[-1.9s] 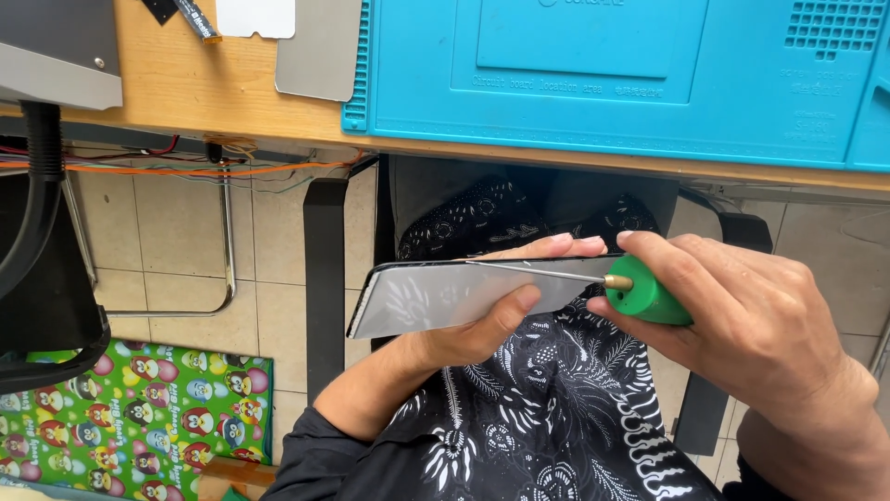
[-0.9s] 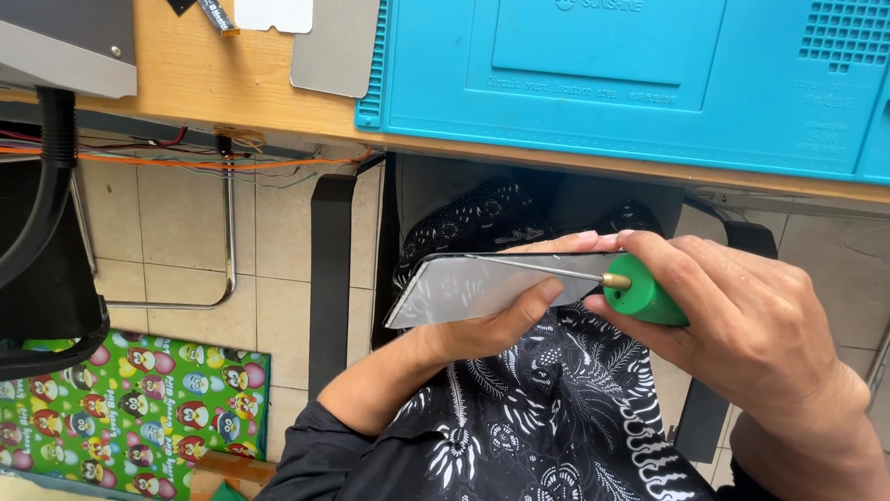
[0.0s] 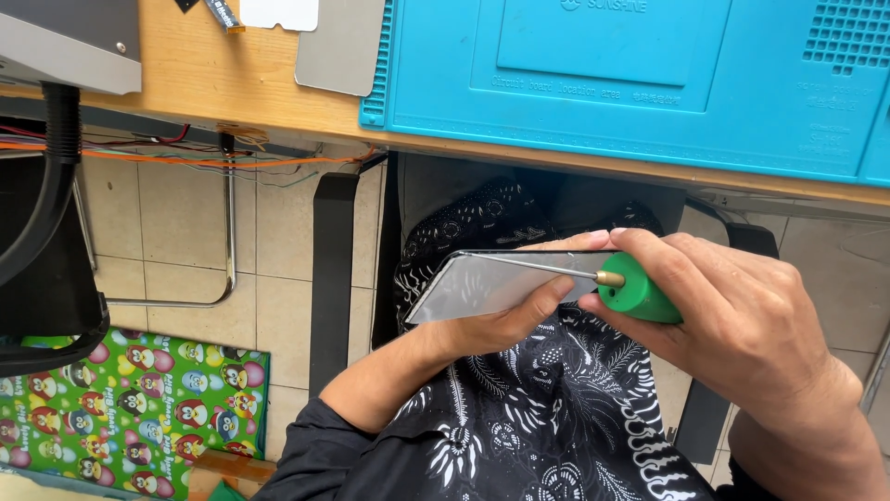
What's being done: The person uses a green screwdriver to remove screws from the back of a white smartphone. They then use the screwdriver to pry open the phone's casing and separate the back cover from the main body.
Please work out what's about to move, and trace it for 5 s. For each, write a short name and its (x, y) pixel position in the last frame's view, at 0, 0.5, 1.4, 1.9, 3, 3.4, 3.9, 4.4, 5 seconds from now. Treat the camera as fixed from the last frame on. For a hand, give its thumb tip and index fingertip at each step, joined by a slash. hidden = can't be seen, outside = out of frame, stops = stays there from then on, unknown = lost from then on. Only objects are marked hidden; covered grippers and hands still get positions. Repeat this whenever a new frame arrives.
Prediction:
flat grey-white smartphone panel: (506, 284) (528, 294) (536, 273) (523, 273) (472, 314) (471, 311) (481, 314) (485, 317) (475, 316)
green-handled screwdriver tool: (631, 285) (648, 280) (738, 277) (694, 291) (713, 328) (703, 324) (700, 321) (619, 331) (602, 338)
left hand: (567, 283)/(597, 236) (577, 290)/(613, 250) (548, 294)/(562, 260) (521, 279)/(565, 249) (517, 316)/(562, 277) (515, 312)/(559, 274) (518, 312)/(550, 257) (505, 306)/(513, 260) (499, 307)/(504, 261)
right hand: (586, 293)/(616, 239) (615, 298)/(651, 235) (684, 317)/(698, 249) (670, 329)/(658, 263) (659, 331)/(702, 276) (652, 328)/(693, 273) (643, 333)/(685, 273) (580, 362)/(602, 292) (562, 372)/(581, 303)

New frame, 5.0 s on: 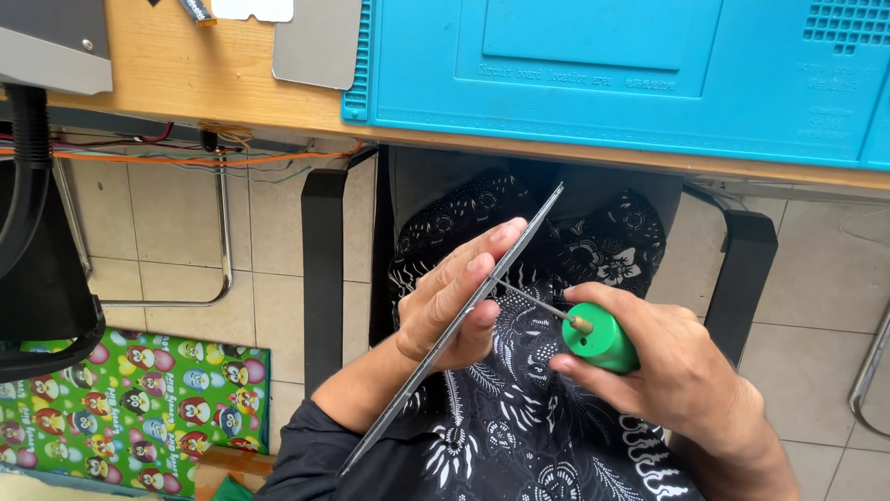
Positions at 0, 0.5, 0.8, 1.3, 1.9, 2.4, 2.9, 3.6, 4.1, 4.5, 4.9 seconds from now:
flat grey-white smartphone panel: (460, 320) (456, 317) (454, 315) (453, 312) (455, 315) (451, 306) (450, 294) (559, 238) (551, 222) (533, 233) (577, 217)
green-handled screwdriver tool: (595, 335) (589, 335) (587, 334) (600, 325) (631, 317) (668, 311) (673, 311) (638, 310) (583, 290) (557, 297) (614, 281)
left hand: (486, 310)/(489, 263) (482, 309)/(485, 258) (483, 307)/(486, 255) (483, 303)/(496, 253) (494, 302)/(516, 254) (500, 308)/(532, 272) (498, 304)/(532, 263) (564, 279)/(546, 239) (503, 273)/(495, 243) (426, 282)/(425, 286) (178, 201)/(176, 209)
right hand: (555, 370)/(573, 299) (550, 370)/(567, 298) (549, 371)/(565, 299) (557, 356)/(582, 289) (585, 334)/(617, 274) (615, 330)/(655, 267) (622, 331)/(661, 266) (622, 348)/(605, 284) (547, 323)/(547, 263) (520, 330)/(532, 269) (566, 297)/(583, 254)

